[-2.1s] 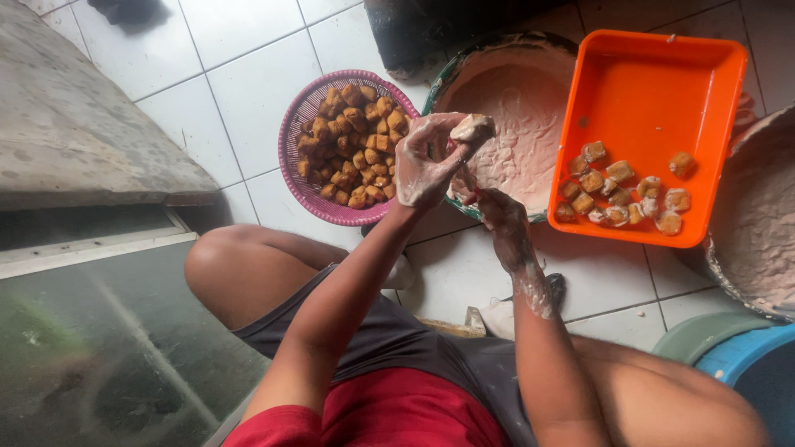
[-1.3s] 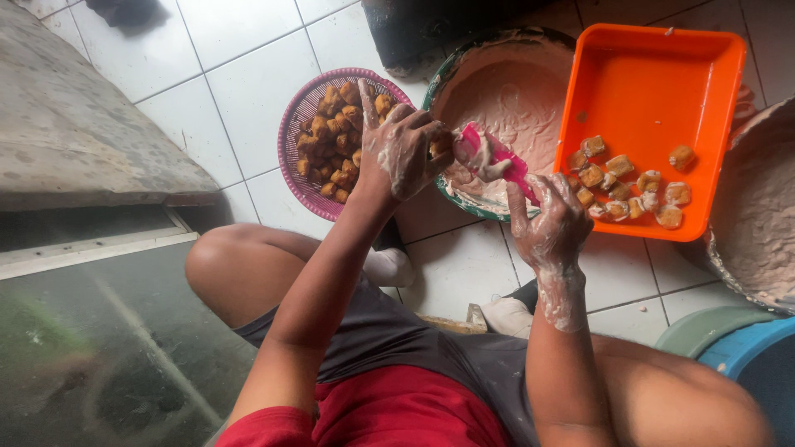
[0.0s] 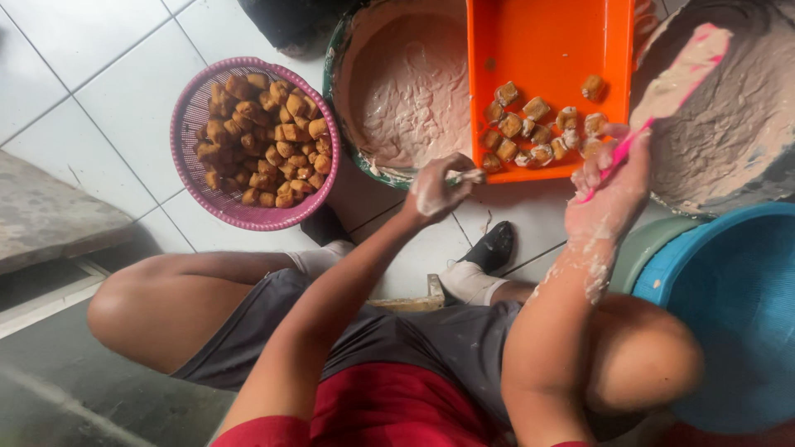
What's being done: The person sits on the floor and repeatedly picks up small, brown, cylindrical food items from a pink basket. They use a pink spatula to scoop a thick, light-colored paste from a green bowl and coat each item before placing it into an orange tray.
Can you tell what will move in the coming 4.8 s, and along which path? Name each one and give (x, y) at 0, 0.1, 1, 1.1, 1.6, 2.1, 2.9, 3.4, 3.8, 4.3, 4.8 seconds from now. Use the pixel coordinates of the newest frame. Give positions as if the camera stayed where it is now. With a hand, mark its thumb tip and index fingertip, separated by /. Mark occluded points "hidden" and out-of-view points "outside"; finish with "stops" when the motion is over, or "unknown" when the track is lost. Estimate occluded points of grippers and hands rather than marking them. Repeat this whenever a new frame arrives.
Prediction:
pink spatula: (658, 106) (662, 109) (414, 161) (410, 157) (410, 127) (413, 132) (428, 125) (409, 130) (397, 131) (415, 126) (405, 130)
brown fried tofu piece: (470, 176) (499, 177) (501, 166) stops
brown fried tofu piece: hidden hidden hidden hidden (342, 152) (381, 165) (386, 170) (354, 133) (376, 137) (369, 137) (330, 119)
left hand: (474, 181)/(479, 171) (493, 187)/(499, 172) (295, 187)/(289, 179) (302, 188)/(292, 186) (337, 150)/(343, 146) (372, 157)/(385, 162) (387, 178)/(387, 166) (357, 127)/(364, 135) (383, 151)/(380, 121) (372, 161)/(369, 117) (351, 128)/(337, 96)
right hand: (653, 136)/(615, 132) (659, 136)/(619, 131) (429, 167)/(437, 163) (428, 163)/(429, 157) (394, 166)/(400, 164) (389, 177)/(393, 163) (398, 167)/(409, 161) (416, 150)/(396, 172) (411, 153)/(398, 171) (426, 146)/(423, 152) (416, 148)/(430, 150)

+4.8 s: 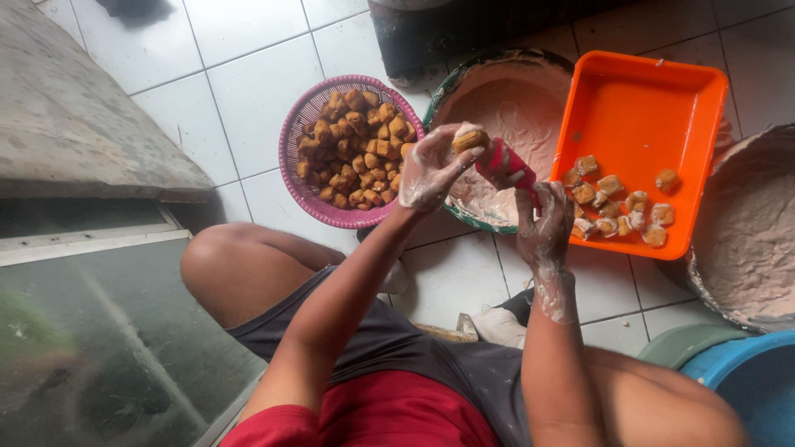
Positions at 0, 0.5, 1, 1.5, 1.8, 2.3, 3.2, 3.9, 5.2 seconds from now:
pink spatula: (512, 170) (504, 171) (523, 168) (513, 161) (482, 180) (765, 223) (484, 201) (492, 176) (498, 174)
brown fried tofu piece: (468, 140) (475, 135) (486, 144) (487, 133) (479, 138) (537, 203) (571, 151) stops
left hand: (480, 153)/(475, 125) (475, 147)/(485, 121) (486, 153)/(487, 126) (488, 149)/(484, 126) (482, 152)/(474, 132) (536, 209)/(540, 191) (337, 169)/(328, 159) (359, 193)/(358, 193) (478, 170)/(471, 157)
right hand: (518, 187)/(527, 194) (520, 189)/(524, 192) (535, 189)/(529, 195) (522, 190)/(497, 208) (503, 195)/(484, 210) (751, 244)/(707, 237) (500, 214)/(501, 213) (492, 197)/(494, 193) (505, 194)/(475, 206)

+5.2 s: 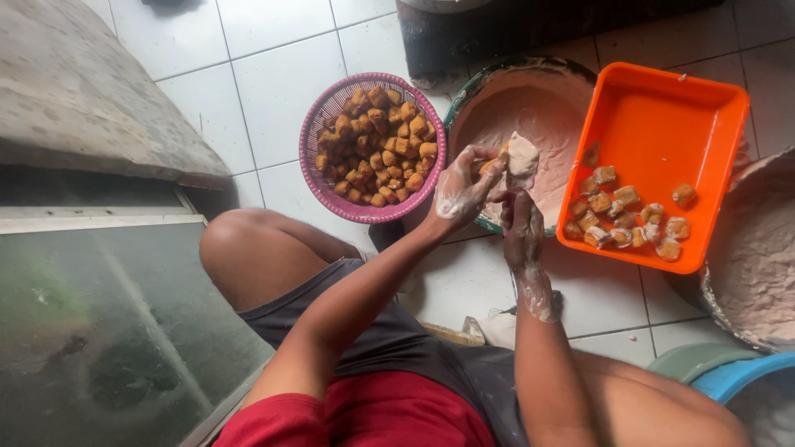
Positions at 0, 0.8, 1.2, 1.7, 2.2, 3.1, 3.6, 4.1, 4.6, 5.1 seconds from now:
pink spatula: (519, 171) (530, 173) (536, 167) (518, 175) (548, 172) (508, 200) (488, 220) (498, 187) (514, 188) (536, 179)
brown fried tofu piece: (496, 164) (497, 155) (478, 141) (491, 154) (524, 164) (627, 161) stops
brown fried tofu piece: hidden hidden hidden hidden hidden hidden hidden hidden (411, 173) (491, 204)
left hand: (500, 165)/(494, 153) (505, 173)/(501, 157) (480, 150)/(475, 130) (496, 166)/(494, 140) (520, 185)/(521, 161) (391, 150)/(386, 134) (375, 165)/(370, 152) (396, 193)/(386, 182) (415, 172)/(410, 170) (488, 204)/(485, 196)
right hand: (525, 192)/(493, 203) (531, 191)/(538, 195) (541, 190)/(544, 194) (533, 196)/(518, 206) (560, 197)/(540, 208) (515, 217)/(521, 205) (504, 234)/(509, 235) (498, 206)/(495, 200) (495, 208)/(496, 212) (498, 204)/(500, 203)

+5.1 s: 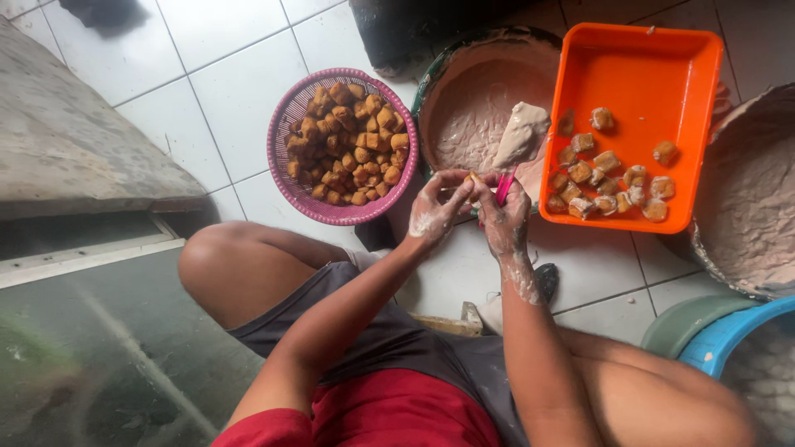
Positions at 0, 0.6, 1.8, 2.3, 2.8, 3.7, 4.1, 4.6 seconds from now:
pink spatula: (514, 153) (517, 148) (507, 157) (482, 165) (481, 176) (477, 202) (497, 188) (478, 178)
brown fried tofu piece: (472, 184) (465, 153) (459, 130) (447, 132) (474, 142) (563, 150) stops
left hand: (469, 185)/(467, 177) (460, 151)/(462, 151) (471, 144)/(463, 117) (451, 142)/(458, 120) (476, 157)/(473, 133) (541, 156)/(560, 117) (375, 133)/(367, 111) (378, 181)/(360, 159)
right hand: (478, 184)/(481, 182) (499, 176)/(483, 186) (513, 178)/(520, 181) (498, 185)/(504, 183) (499, 191)/(479, 203) (478, 206)/(468, 213) (507, 194)/(511, 198) (485, 191)/(487, 190)

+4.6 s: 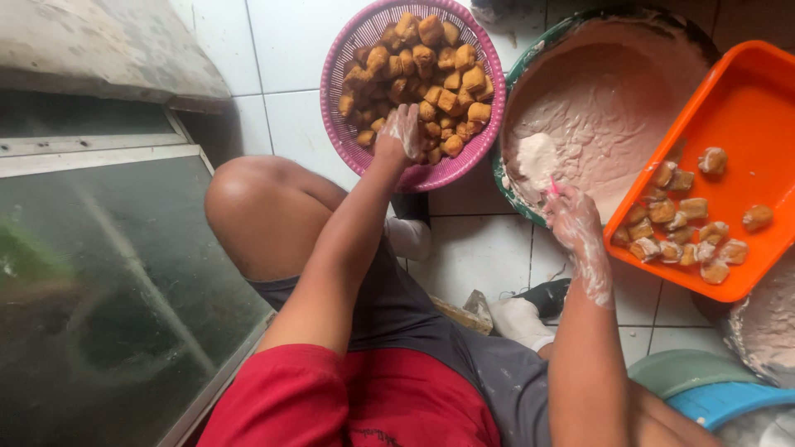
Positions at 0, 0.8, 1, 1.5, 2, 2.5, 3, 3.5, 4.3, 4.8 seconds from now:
pink spatula: (544, 175) (598, 174) (631, 183) (623, 188) (618, 179) (614, 184) (598, 189) (604, 193) outside (547, 194)
brown fried tofu piece: hidden (517, 142) (564, 194) (573, 134) (593, 171) (582, 141) (564, 137) (610, 161) (682, 168) (682, 168)
left hand: (429, 138)/(416, 106) (515, 151)/(510, 141) (568, 206)/(560, 194) (581, 144)/(566, 153) (608, 207)/(620, 134) (600, 180)/(598, 144) (601, 161)/(613, 141) (634, 203)/(648, 160) (679, 196)/(701, 163) (397, 120)/(395, 105)
right hand: (547, 193)/(547, 191) (558, 198)/(565, 196) (589, 201)/(580, 200) (632, 212)/(579, 214) (619, 215)/(594, 207) (608, 214)/(602, 213) (610, 227)/(601, 218) (608, 223)/(582, 215) outside/(762, 273) (556, 216)/(557, 206)

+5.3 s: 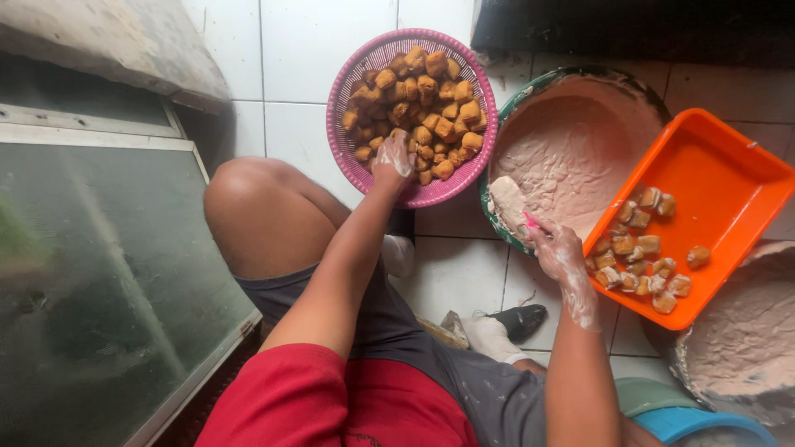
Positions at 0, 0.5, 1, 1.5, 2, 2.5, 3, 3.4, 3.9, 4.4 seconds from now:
pink spatula: (517, 210) (591, 210) (632, 221) (595, 225) (600, 213) (583, 218) (758, 302) (689, 261) (518, 218) (549, 222)
brown fried tofu piece: hidden (533, 223) (566, 234) (544, 186) (583, 204) (571, 179) (580, 221) (679, 168) stops
left hand: (414, 154)/(406, 136) (547, 233)/(545, 214) (553, 230)/(556, 222) (572, 186)/(561, 185) (583, 222)/(598, 194) (578, 205)/(572, 175) (590, 239)/(584, 221) (549, 161)/(553, 136) (413, 151)/(410, 142) (427, 149)/(416, 136)
right hand: (530, 228)/(530, 218) (554, 228)/(555, 222) (578, 243)/(580, 234) (605, 243)/(554, 245) (600, 242)/(568, 237) (579, 238)/(576, 237) (727, 312)/(697, 294) (669, 280)/(633, 266) (531, 237)/(532, 241) (543, 237)/(542, 230)

